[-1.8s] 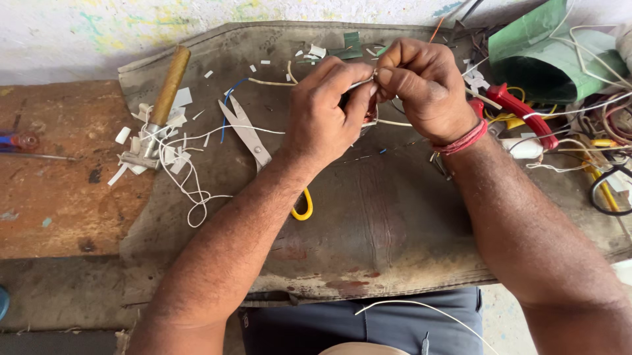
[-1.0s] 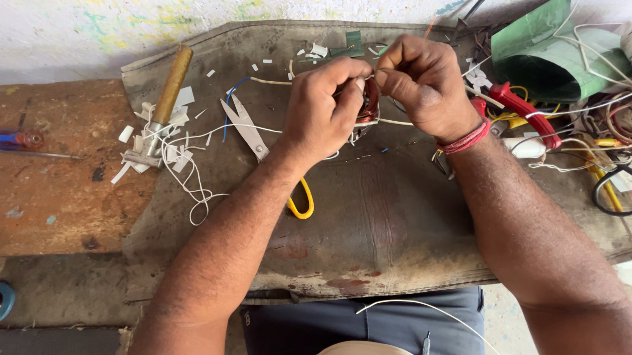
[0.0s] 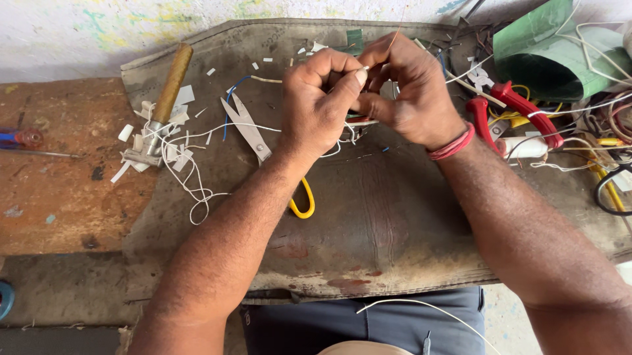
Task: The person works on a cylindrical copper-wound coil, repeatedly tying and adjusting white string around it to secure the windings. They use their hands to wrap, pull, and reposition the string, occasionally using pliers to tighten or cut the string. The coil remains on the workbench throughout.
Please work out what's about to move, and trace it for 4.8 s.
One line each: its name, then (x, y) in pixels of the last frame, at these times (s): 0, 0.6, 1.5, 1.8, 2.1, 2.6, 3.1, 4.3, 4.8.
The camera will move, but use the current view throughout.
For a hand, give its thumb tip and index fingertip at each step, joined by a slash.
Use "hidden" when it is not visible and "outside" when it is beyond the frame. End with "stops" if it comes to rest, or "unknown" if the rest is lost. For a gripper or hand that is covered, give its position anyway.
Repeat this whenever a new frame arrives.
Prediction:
white string: (271, 129) (322, 156) (319, 157) (316, 156) (315, 156) (317, 156) (318, 156) (324, 154) (268, 128)
left hand: (359, 74)/(357, 79) (338, 59)/(338, 63) (354, 75)/(355, 76) (353, 86)/(348, 85) (357, 77)/(353, 80) (353, 82)/(356, 68) (357, 78)/(351, 77) (357, 84)/(353, 85) (365, 93)/(358, 97)
right hand: (353, 102)/(365, 73) (397, 97)/(406, 98) (369, 83)/(367, 74) (376, 78)/(372, 78) (371, 78)/(376, 81) (370, 76)/(377, 77) (371, 78)/(376, 78) (371, 82)/(380, 83) (386, 70)/(398, 65)

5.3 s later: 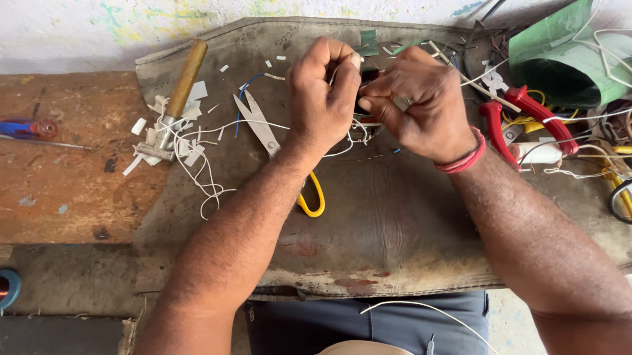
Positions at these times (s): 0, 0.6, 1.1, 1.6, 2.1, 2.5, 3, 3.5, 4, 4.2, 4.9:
white string: (334, 154) (337, 153) (338, 152) (338, 152) (338, 152) (340, 152) (334, 153) (277, 124) stops
left hand: (351, 59)/(349, 67) (371, 72)/(363, 78) (373, 78)/(367, 83) (372, 81)/(369, 87) (374, 85)/(369, 89) (387, 99)/(383, 87) (380, 74)/(368, 78) (382, 86)/(374, 84) (384, 83)/(388, 75) (382, 83)/(387, 74) (381, 83)/(377, 81)
right hand: (367, 106)/(371, 100) (386, 84)/(387, 71) (387, 87)/(394, 83) (384, 92)/(390, 84) (397, 90)/(398, 91) (392, 88)/(396, 88) (387, 100)/(390, 98) (395, 92)/(396, 93) stops

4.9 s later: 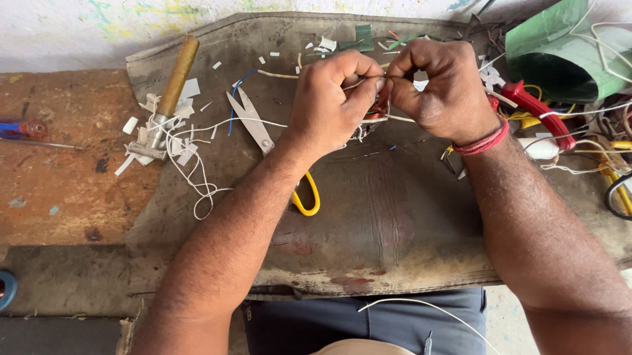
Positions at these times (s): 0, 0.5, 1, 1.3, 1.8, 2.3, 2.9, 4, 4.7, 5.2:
white string: (276, 124) (278, 124) (323, 153) (324, 153) (271, 121) (323, 156) (279, 123) (275, 125) (321, 154) (327, 150)
left hand: (379, 79)/(376, 77) (375, 85)/(370, 83) (353, 61)/(352, 70) (356, 65)/(355, 72) (366, 76)/(358, 78) (363, 73)/(360, 82) (382, 93)/(383, 86) (379, 101)/(372, 101) (367, 82)/(360, 86) (376, 79)/(367, 78)
right hand: (392, 85)/(398, 86) (397, 89)/(399, 88) (428, 47)/(432, 47) (365, 85)/(374, 70) (396, 73)/(401, 68) (372, 96)/(374, 91) (397, 72)/(403, 72) (398, 66)/(406, 65) (381, 84)/(376, 80) (395, 85)/(398, 83)

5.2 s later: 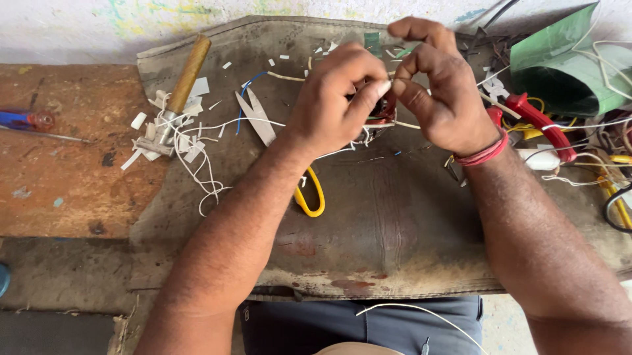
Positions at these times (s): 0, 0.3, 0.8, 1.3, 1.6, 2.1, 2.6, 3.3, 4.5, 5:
left hand: (385, 83)/(377, 82) (383, 78)/(372, 92) (380, 95)/(373, 98) (374, 99)/(360, 99) (373, 90)/(356, 91) (379, 94)/(373, 99) (380, 102)/(364, 101) (379, 97)/(363, 101) (393, 101)/(382, 80) (378, 82)/(369, 87)
right hand: (403, 90)/(406, 88) (390, 90)/(396, 85) (399, 97)/(399, 93) (396, 107)/(401, 100) (409, 96)/(415, 98) (411, 99)/(420, 99) (416, 98)/(416, 100) (423, 98)/(422, 103) (410, 77)/(415, 84) (403, 80)/(404, 75)

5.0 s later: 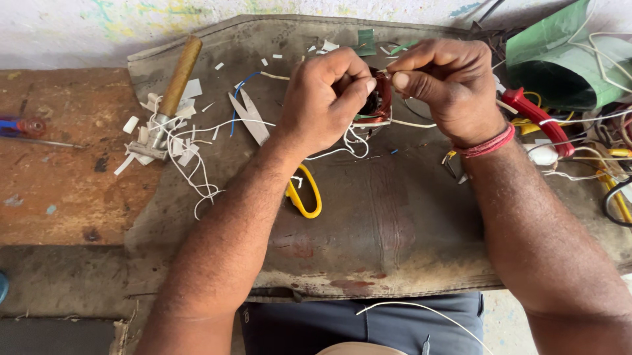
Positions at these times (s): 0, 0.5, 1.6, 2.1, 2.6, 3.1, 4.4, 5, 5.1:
white string: (332, 151) (332, 151) (331, 151) (333, 150) (327, 154) (318, 159) (257, 137) stops
left hand: (370, 80)/(361, 85) (374, 85)/(370, 88) (358, 81)/(354, 87) (370, 87)/(365, 87) (364, 83)/(358, 90) (363, 87)/(359, 89) (371, 104)/(363, 107) stops
right hand: (395, 77)/(396, 73) (399, 65)/(391, 68) (363, 93)/(371, 80) (396, 65)/(391, 82) (388, 90)/(389, 71) (379, 89)/(379, 100) (388, 109)/(389, 100) (387, 107)/(394, 106) (393, 98)/(387, 115)

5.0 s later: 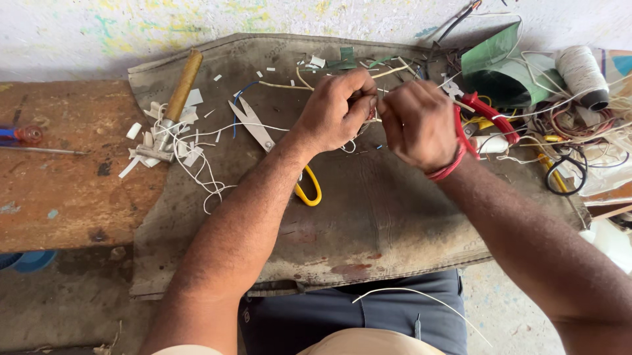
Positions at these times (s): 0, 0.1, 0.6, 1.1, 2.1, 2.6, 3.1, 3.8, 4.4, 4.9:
white string: (278, 128) (278, 128) (280, 128) (281, 128) (330, 147) (329, 148) (329, 149) (326, 154) stops
left hand: (371, 97)/(368, 101) (371, 99)/(368, 100) (373, 99)/(369, 101) (373, 99)/(369, 101) (374, 89)/(373, 88) (370, 85)/(369, 84) (362, 76)/(359, 82) (325, 59)/(325, 64) (330, 65)/(329, 72) (334, 69)/(331, 74)
right hand: (385, 99)/(389, 99) (386, 96)/(381, 111) (389, 108)/(390, 101) (393, 103)/(396, 89) (360, 106)/(362, 98) (372, 101)/(369, 95) (368, 102)/(378, 103) (381, 160)/(388, 168) (363, 152)/(372, 161) (351, 142)/(359, 141)

